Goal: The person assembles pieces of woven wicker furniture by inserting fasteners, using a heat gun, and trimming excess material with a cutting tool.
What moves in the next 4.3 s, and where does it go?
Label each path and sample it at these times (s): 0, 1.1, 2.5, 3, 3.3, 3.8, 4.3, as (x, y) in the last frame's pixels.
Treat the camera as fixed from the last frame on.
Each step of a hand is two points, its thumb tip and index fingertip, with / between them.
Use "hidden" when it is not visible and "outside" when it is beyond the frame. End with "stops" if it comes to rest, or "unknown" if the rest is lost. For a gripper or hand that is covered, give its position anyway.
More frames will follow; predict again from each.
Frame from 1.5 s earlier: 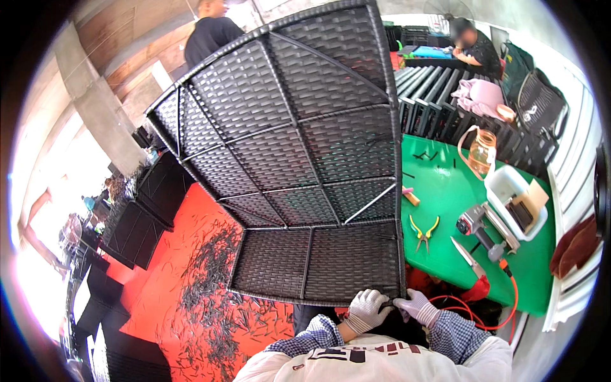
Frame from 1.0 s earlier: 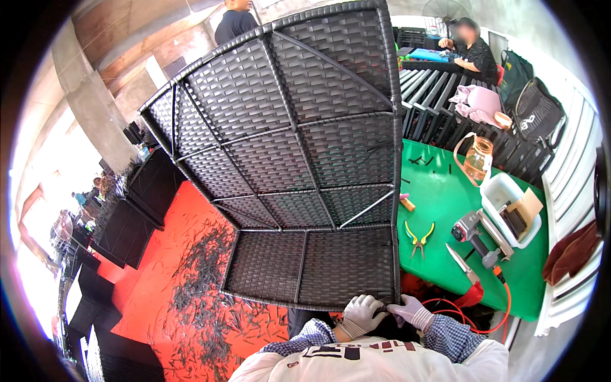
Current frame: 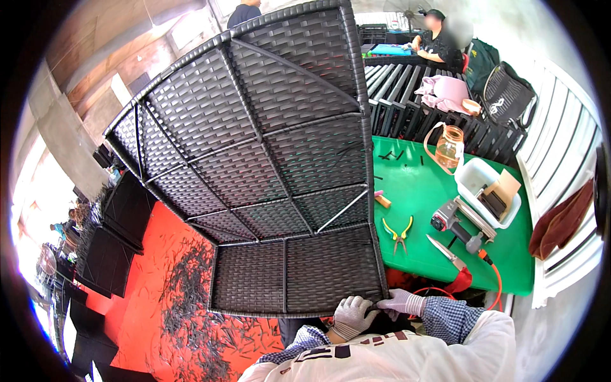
black woven wicker furniture panel: (269, 183) (263, 178) (262, 180) (262, 180) (264, 180) (259, 181) (247, 179)
left hand: (378, 308)/(370, 301) (371, 310)/(369, 301) (373, 309)/(369, 301) (374, 308)/(370, 300) (375, 308)/(370, 301) (371, 312)/(368, 304) (367, 316)/(366, 307)
right hand: (375, 303)/(380, 305) (368, 306)/(374, 306) (428, 211)/(433, 204) (465, 188)/(485, 156) (457, 140)/(496, 94) (404, 123)/(414, 84) (424, 88)/(433, 73)

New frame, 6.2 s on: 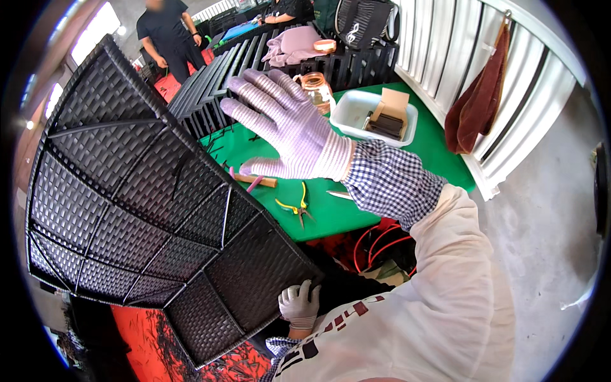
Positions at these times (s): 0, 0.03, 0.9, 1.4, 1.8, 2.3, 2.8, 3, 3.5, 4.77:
right hand: (247, 169)/(231, 103) (248, 169)/(233, 107) (278, 148)/(288, 141) (291, 74)/(312, 29) (284, 154)/(288, 146) (447, 117)/(448, 74) (525, 134)/(490, 32) (544, 118)/(501, 23) (510, 37)/outside unknown

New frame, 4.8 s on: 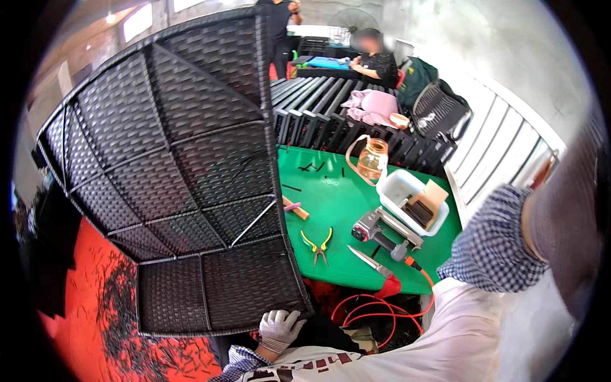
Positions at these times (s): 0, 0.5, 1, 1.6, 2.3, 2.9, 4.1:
black woven wicker furniture panel: (180, 198) (179, 208) (170, 206) (178, 191) (175, 196) (200, 245) (212, 250)

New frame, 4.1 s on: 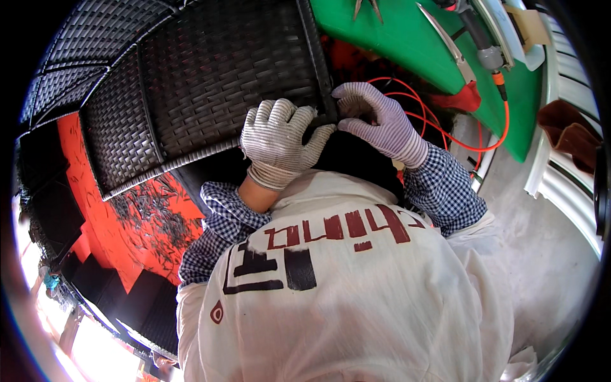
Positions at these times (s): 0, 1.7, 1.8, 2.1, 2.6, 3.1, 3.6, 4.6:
left hand: (325, 123)/(310, 110) (323, 121)/(305, 109) (323, 121)/(306, 108) (324, 124)/(308, 109) (322, 121)/(307, 107) (320, 118)/(304, 110) stops
right hand: (338, 125)/(334, 92) (339, 113)/(337, 110) (338, 113)/(338, 110) (335, 115)/(337, 113) (336, 112)/(337, 110) (331, 90)/(337, 80) (305, 77)/(305, 55) (379, 23)/(390, 11)

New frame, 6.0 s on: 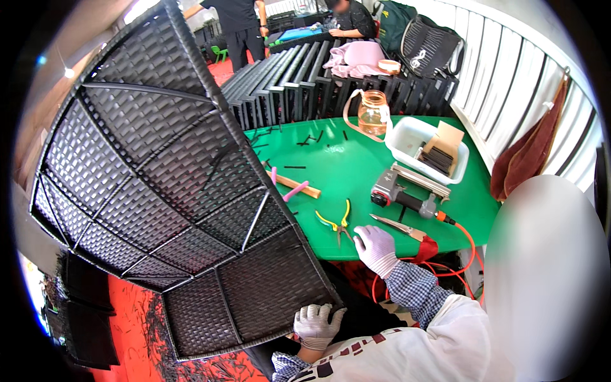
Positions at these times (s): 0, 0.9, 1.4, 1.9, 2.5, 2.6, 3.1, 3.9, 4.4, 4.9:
black woven wicker furniture panel: (172, 212) (170, 212) (171, 212) (170, 213) (193, 224) (198, 230) (219, 257) (228, 267) (237, 273) (238, 270)
right hand: (356, 236)/(358, 228) (357, 235)/(359, 229) (357, 235)/(359, 230) (358, 236)/(359, 231) (406, 225)/(407, 218) (419, 220)/(421, 211) (400, 197)/(402, 174) (360, 291)/(359, 286) (350, 303)/(354, 307) (346, 296)/(353, 303)

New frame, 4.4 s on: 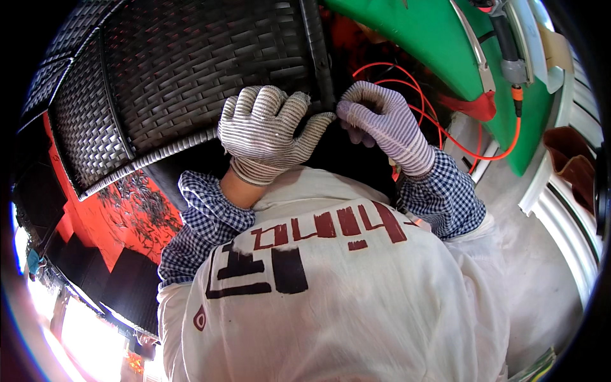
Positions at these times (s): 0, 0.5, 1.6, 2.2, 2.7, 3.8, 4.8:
black woven wicker furniture panel: (124, 24) (125, 18) (105, 30) (98, 2) (111, 33) outside (165, 1)
scissors with red-wrapped handles: (483, 69) (483, 69) (483, 69) (483, 69) (411, 107) hidden hidden
left hand: (320, 112)/(301, 96) (318, 110)/(303, 91) (328, 99)/(307, 84) (323, 105)/(305, 90) (330, 103)/(310, 85) (315, 140)/(298, 110) (329, 137)/(308, 110)
right hand: (336, 106)/(338, 113) (335, 89)/(338, 105) (393, 71)/(391, 57) (454, 22)/(465, 14) (433, 34)/(430, 27) (336, 95)/(339, 94) (301, 66)/(303, 63)

